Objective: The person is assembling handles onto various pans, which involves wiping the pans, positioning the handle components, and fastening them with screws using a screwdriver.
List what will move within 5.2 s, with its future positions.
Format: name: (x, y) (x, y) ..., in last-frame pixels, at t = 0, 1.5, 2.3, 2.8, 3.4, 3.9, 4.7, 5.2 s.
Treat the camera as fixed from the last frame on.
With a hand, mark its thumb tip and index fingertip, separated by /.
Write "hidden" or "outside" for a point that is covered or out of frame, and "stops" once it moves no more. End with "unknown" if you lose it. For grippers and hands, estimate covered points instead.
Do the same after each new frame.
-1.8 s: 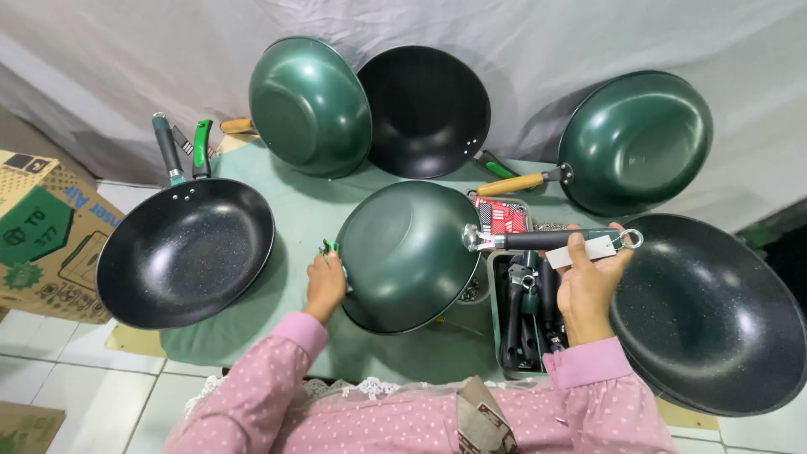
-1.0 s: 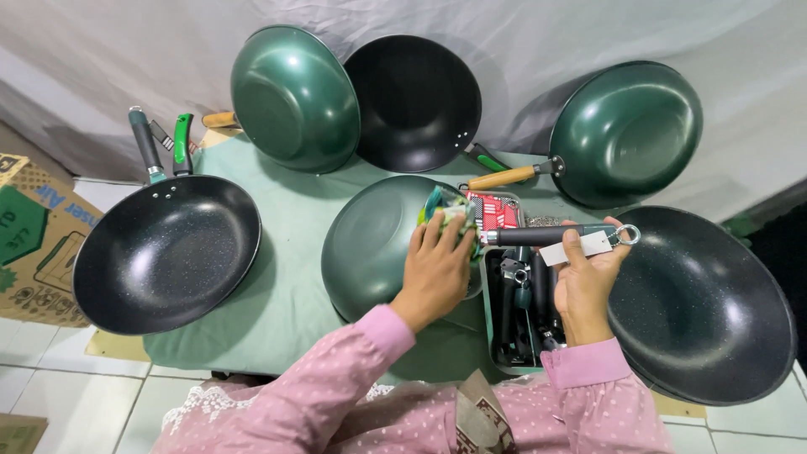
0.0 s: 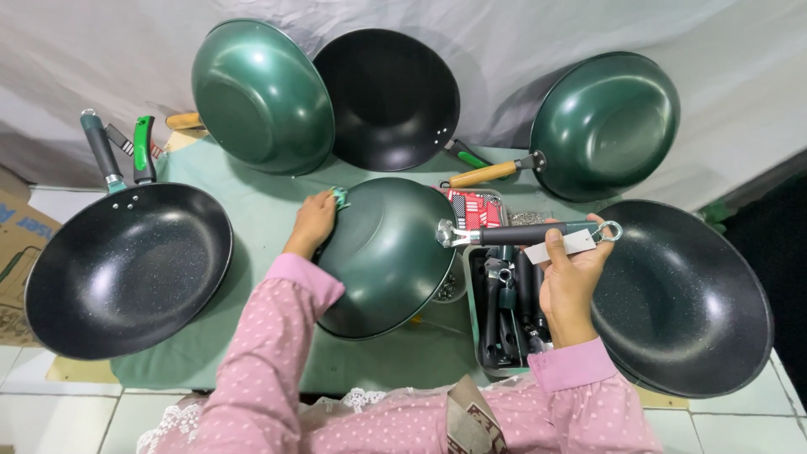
green wok with dark grey handle and tag: (383, 257) (380, 256) (385, 258) (377, 254) (372, 255) (375, 254) (365, 249) (364, 248)
green patterned cloth: (337, 198) (351, 192) (319, 243) (426, 223) (445, 225) (444, 225) (396, 270) (424, 204)
left hand: (333, 195)/(335, 192) (359, 200)/(356, 187) (335, 259)/(328, 241) (443, 272)/(451, 243) (454, 193)/(454, 190) (447, 195)/(446, 197) (397, 314)/(409, 288) (422, 190)/(422, 185)
right hand: (552, 227)/(594, 217) (551, 228)/(591, 216) (549, 227)/(591, 216) (550, 228)/(591, 216) (554, 231)/(592, 218) (553, 229)/(590, 213) (540, 229)/(572, 217) (541, 227)/(575, 212)

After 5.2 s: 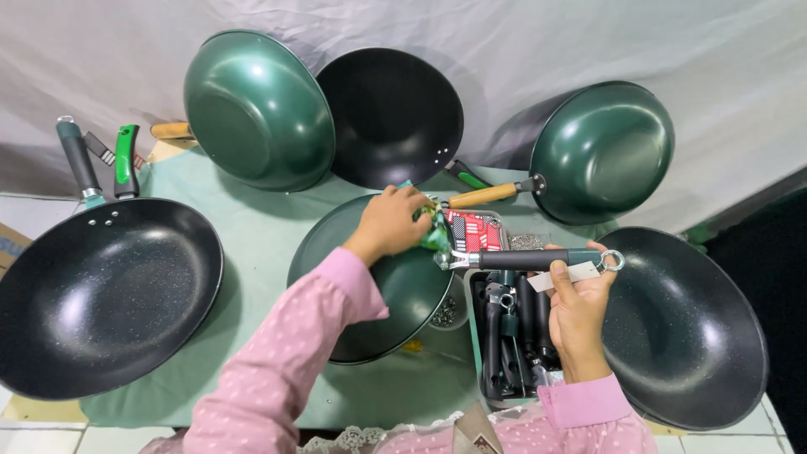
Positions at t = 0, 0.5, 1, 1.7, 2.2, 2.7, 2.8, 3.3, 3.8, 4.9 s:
green patterned cloth: (432, 230) (399, 196) (311, 227) (285, 291) (338, 323) (392, 261) (378, 247) (318, 255) (407, 238) (389, 236)
left hand: (431, 216)/(430, 210) (396, 185)/(402, 192) (314, 223)/(324, 221) (278, 298)/(282, 286) (363, 342)/(332, 317) (404, 282)/(396, 250) (385, 262)/(377, 234) (328, 268)/(316, 245) (419, 268)/(420, 235) (392, 255)/(398, 224)

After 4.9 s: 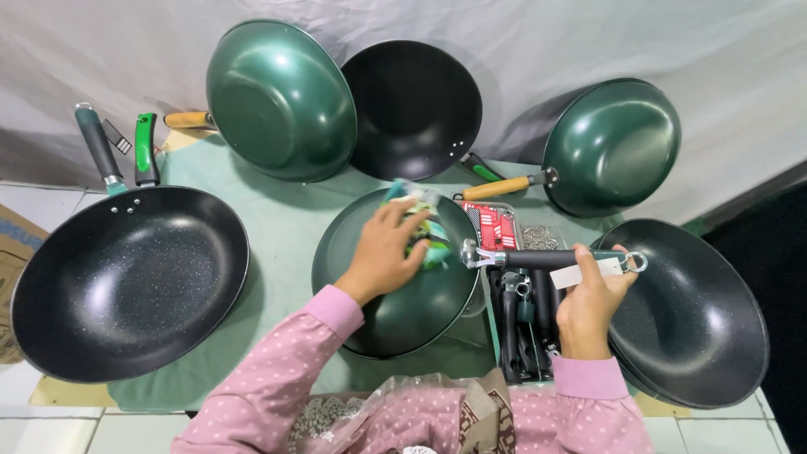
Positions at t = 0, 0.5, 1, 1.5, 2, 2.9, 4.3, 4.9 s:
green wok with dark grey handle and tag: (396, 271) (397, 274) (395, 280) (400, 281) (405, 283) (408, 280) (412, 283) (404, 283)
green patterned cloth: (421, 224) (448, 207) (361, 204) (324, 240) (351, 281) (507, 245) (527, 237) (532, 243)
left hand: (424, 243)/(430, 213) (449, 194)/(446, 191) (361, 197)/(371, 199) (314, 240)/(313, 242) (369, 297)/(347, 271) (518, 264)/(525, 246) (527, 268)/(549, 242) (527, 266)/(551, 245)
right hand: (579, 245)/(619, 245) (585, 243)/(624, 238) (582, 243)/(617, 238) (576, 241)/(615, 235) (581, 240)/(620, 235) (621, 253)/(622, 228) (647, 264)/(622, 227) (630, 260)/(623, 232)

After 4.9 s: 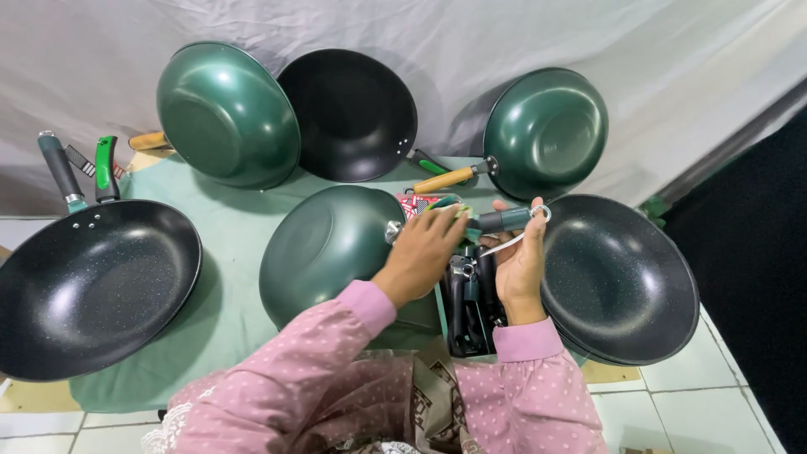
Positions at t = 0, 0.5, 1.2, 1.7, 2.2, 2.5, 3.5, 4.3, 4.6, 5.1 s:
green patterned cloth: (450, 213) (401, 250) (370, 211) (309, 213) (281, 232) (314, 217) (297, 222) (364, 218) (379, 214) (313, 210)
left hand: (448, 235)/(467, 214) (392, 290)/(411, 278) (373, 228)/(377, 203) (301, 214)/(302, 205) (274, 236)/(274, 242) (323, 231)/(313, 211) (293, 226)/(284, 220) (379, 253)/(374, 216) (389, 243)/(386, 212) (315, 213)/(309, 203)
right hand: (541, 221)/(540, 198) (508, 222)/(534, 208) (504, 217)/(529, 210) stops

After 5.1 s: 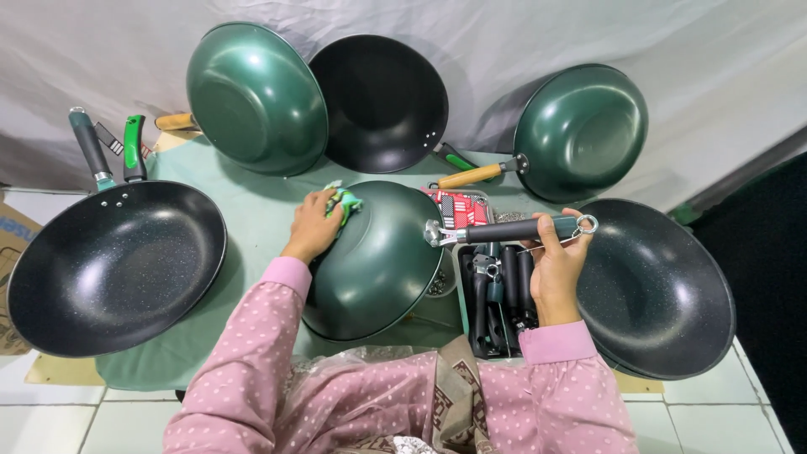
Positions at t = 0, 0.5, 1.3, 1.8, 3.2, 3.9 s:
green wok with dark grey handle and tag: (371, 260) (373, 263) (373, 261) (371, 260) (377, 205) (410, 220)
green patterned cloth: (340, 202) (306, 239) (404, 264) (387, 265) (275, 226) (311, 329)
left hand: (343, 204)/(336, 193) (304, 240)/(291, 241) (421, 321)/(431, 287) (401, 325)/(407, 283) (268, 241)/(265, 225) (323, 340)/(299, 290)
right hand: (547, 216)/(571, 213) (547, 214)/(572, 212) (557, 215)/(581, 214) (558, 213)/(582, 213) (413, 243)/(444, 223) (476, 217)/(477, 213)

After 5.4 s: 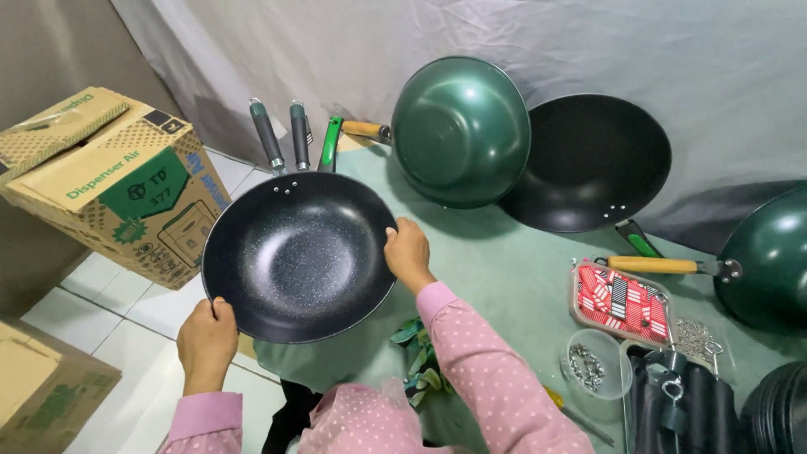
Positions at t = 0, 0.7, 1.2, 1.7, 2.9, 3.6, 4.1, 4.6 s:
black speckled wok without handle: outside outside outside outside outside (610, 298) (516, 295) (519, 290)
left hand: (215, 300)/(223, 327) (259, 332)/(266, 359) (715, 418)/(688, 418) outside outside (497, 313)/(487, 329) (450, 345)/(456, 360) (567, 397)/(566, 425)
right hand: (391, 229)/(396, 233) (560, 321)/(554, 318) outside outside outside (663, 403)/(665, 427) (600, 326)/(586, 343) (664, 346)/(653, 338)

